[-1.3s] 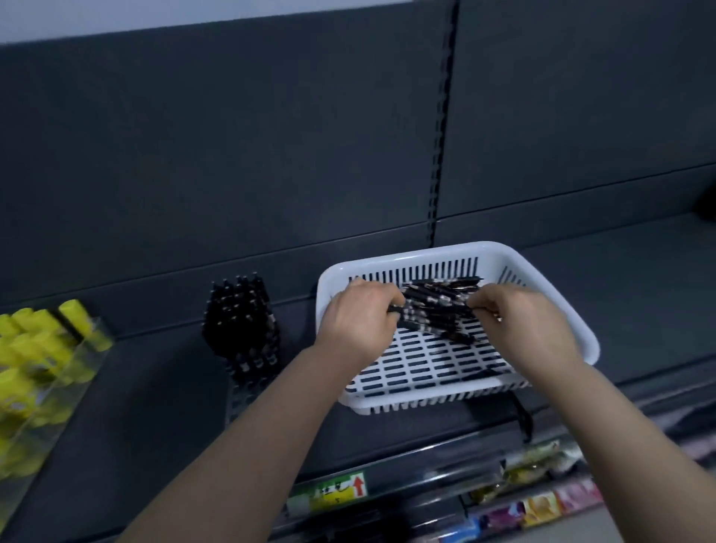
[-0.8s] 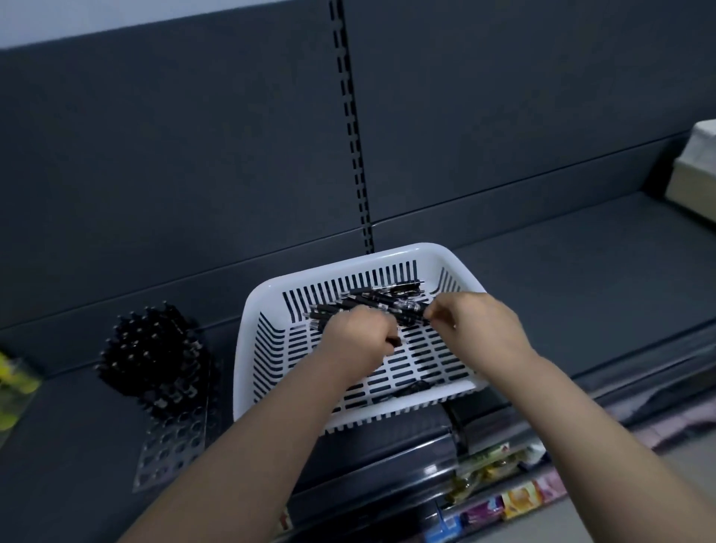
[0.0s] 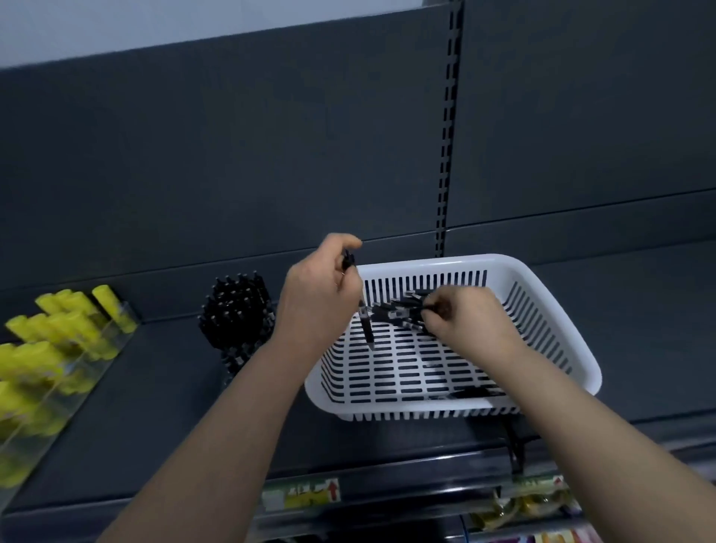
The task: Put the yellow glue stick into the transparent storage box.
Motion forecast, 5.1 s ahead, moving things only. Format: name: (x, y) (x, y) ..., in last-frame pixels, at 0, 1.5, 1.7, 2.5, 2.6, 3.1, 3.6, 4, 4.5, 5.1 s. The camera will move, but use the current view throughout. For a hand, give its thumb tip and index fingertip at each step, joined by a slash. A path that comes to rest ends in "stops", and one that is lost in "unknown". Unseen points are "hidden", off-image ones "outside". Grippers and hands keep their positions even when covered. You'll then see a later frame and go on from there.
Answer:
black pen: (360, 300) (204, 361) hidden hidden hidden hidden hidden hidden hidden hidden
black pen: (403, 312) (217, 347) (206, 349) hidden hidden hidden hidden hidden hidden hidden
black pen: hidden hidden hidden hidden hidden (441, 346) (409, 279) (323, 297) (215, 334) (223, 355)
black pen: hidden hidden hidden hidden hidden hidden hidden (395, 299) (273, 332) (260, 342)
left hand: (347, 266)/(360, 242) (206, 349)/(198, 333) (182, 359)/(183, 334) (263, 316)/(278, 310) (312, 313)/(328, 306) (436, 341)/(448, 340) (411, 280)/(415, 270) (326, 268)/(329, 254) (212, 303)/(211, 295) (228, 333)/(225, 321)
right hand: (427, 311)/(424, 308) (218, 327)/(221, 310) (204, 332)/(208, 316) (365, 338)/(359, 333) (409, 341)/(402, 338) (513, 340)/(500, 335) (477, 330)/(470, 330) (422, 285)/(417, 271) (291, 305)/(282, 284) (274, 319)/(260, 297)

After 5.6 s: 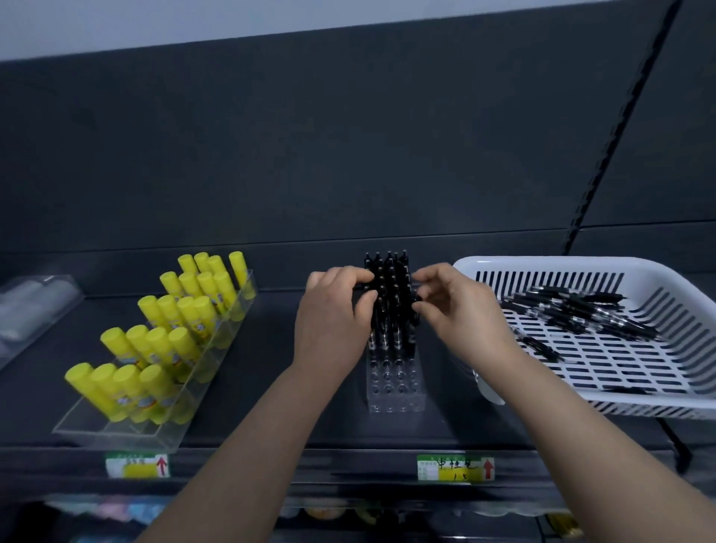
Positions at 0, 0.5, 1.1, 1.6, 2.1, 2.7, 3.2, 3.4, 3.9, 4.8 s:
black pen: (535, 344) (548, 349) (561, 354) (551, 308) (506, 280) (365, 332) (368, 349) (367, 355) hidden hidden
black pen: hidden hidden hidden (543, 319) (557, 273) (416, 318) (410, 330) (401, 329) (384, 329) hidden
left hand: (371, 288)/(371, 274) (445, 283)/(458, 276) (541, 348)/(554, 346) (534, 270)/(538, 260) (478, 240)/(486, 228) (365, 300)/(364, 291) (370, 320)/(366, 311) (372, 329)/(367, 311) (340, 321)/(347, 308) (500, 303)/(514, 294)
right hand: (415, 305)/(412, 281) (505, 317)/(497, 307) (634, 339)/(622, 333) (570, 338)/(570, 328) (567, 255)/(570, 253) (420, 291)/(426, 287) (416, 300)/(420, 293) (402, 300)/(408, 292) (380, 297)/(388, 289) (586, 337)/(572, 331)

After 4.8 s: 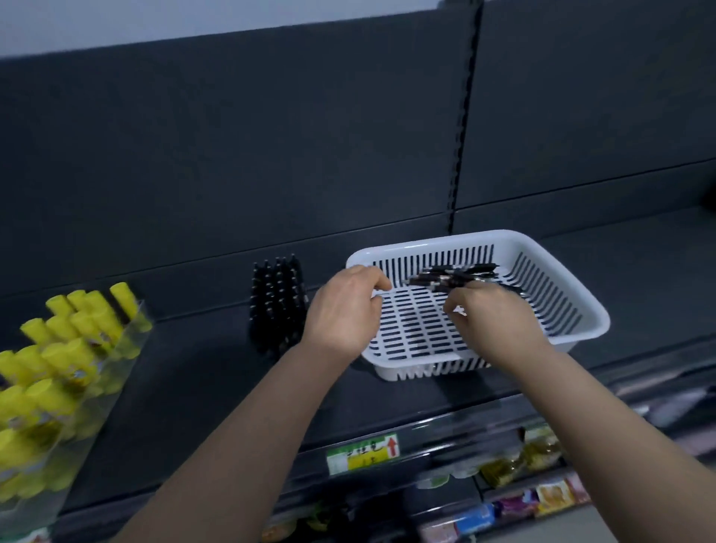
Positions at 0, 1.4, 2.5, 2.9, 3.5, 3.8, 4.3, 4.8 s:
black pen: hidden (441, 326) (283, 319) (287, 351) hidden hidden hidden hidden
black pen: hidden (482, 343) (327, 303) (316, 317) (301, 344) hidden hidden hidden
left hand: (374, 290)/(387, 280) (464, 291)/(463, 284) (278, 287)/(272, 277) (291, 320)/(283, 310) (253, 311)/(251, 291) (312, 285)/(314, 265) (445, 285)/(446, 274) (479, 291)/(479, 287)
right hand: (455, 307)/(446, 304) (519, 331)/(499, 323) (331, 276)/(328, 265) (319, 289)/(316, 277) (293, 326)/(298, 301) (362, 308)/(361, 299) (523, 279)/(506, 278) (537, 265)/(526, 265)

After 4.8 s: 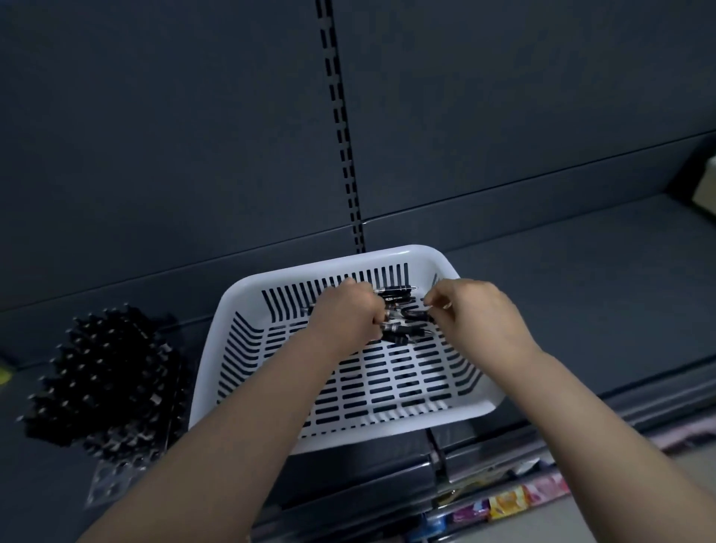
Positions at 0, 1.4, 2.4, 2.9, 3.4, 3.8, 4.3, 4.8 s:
black pen: hidden (334, 385) (15, 404) outside (21, 471) hidden hidden hidden
black pen: hidden (346, 343) (106, 389) (33, 458) (28, 463) (14, 472) hidden hidden
left hand: (380, 327)/(382, 321) (311, 375)/(310, 367) outside outside (21, 451)/(8, 430) outside outside (271, 356)/(286, 346)
right hand: (438, 302)/(427, 300) (377, 330)/(366, 330) (102, 353)/(81, 329) (42, 424)/(15, 411) (26, 428)/(19, 407) (0, 439)/outside (49, 451)/(60, 417) (353, 372)/(346, 360)

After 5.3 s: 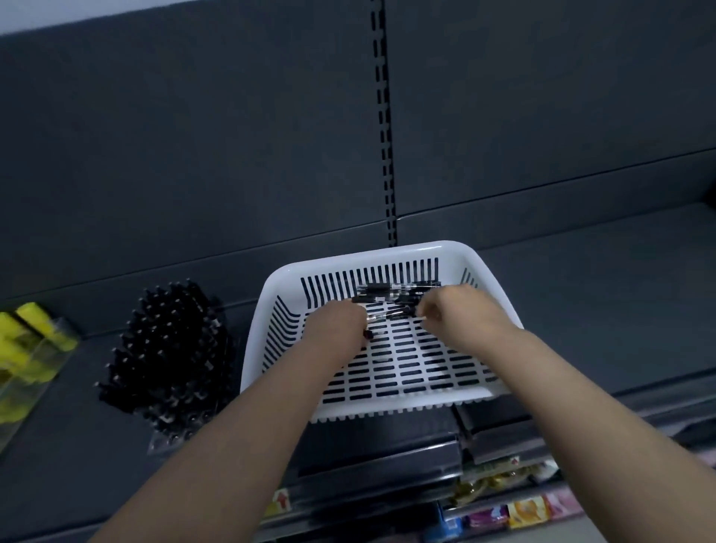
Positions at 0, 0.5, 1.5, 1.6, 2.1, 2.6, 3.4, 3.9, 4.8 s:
black pen: (367, 333) (305, 296) (155, 390) (159, 393) (169, 406) hidden hidden hidden hidden
black pen: hidden (362, 305) (171, 402) (167, 402) (150, 398) (169, 406) hidden hidden hidden
left hand: (366, 336)/(360, 331) (291, 262)/(294, 234) (108, 366)/(105, 344) (116, 368)/(110, 346) (133, 384)/(130, 353) (78, 387)/(85, 365) (361, 319)/(372, 302) (411, 309)/(401, 303) (340, 283)/(345, 263)
right hand: (428, 316)/(417, 313) (399, 296)/(391, 295) (182, 370)/(173, 338) (175, 369)/(167, 339) (149, 367)/(147, 338) (159, 385)/(162, 344) (443, 316)/(431, 310) (472, 311)/(458, 312) (407, 347)/(399, 340)

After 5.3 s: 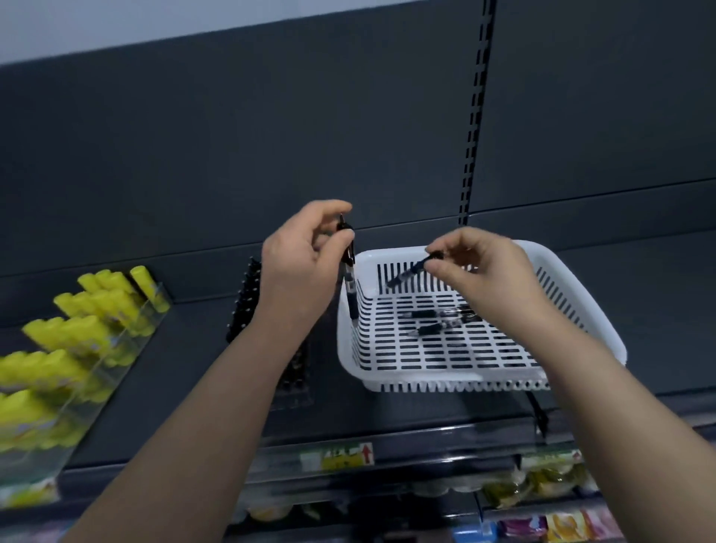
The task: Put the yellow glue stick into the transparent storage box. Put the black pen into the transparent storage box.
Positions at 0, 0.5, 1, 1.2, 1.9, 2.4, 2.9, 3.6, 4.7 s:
black pen: (349, 272) (220, 342) (231, 371) (232, 375) hidden hidden hidden hidden hidden
black pen: (413, 270) (285, 338) (269, 352) (254, 354) (235, 361) (243, 381) hidden hidden hidden
black pen: hidden hidden hidden hidden hidden hidden hidden (475, 308) (266, 304)
left hand: (346, 230)/(351, 206) (219, 304)/(219, 286) (233, 344)/(224, 330) (237, 348)/(226, 334) (187, 348)/(189, 329) (178, 342)/(184, 323) (363, 279)/(374, 264) (463, 303)/(465, 305) (262, 271)/(258, 258)
right hand: (424, 261)/(428, 255) (291, 309)/(291, 297) (286, 321)/(264, 299) (266, 320)/(247, 296) (241, 327)/(226, 307) (239, 357)/(239, 324) (444, 321)/(436, 315) (526, 284)/(510, 281) (331, 278)/(328, 256)

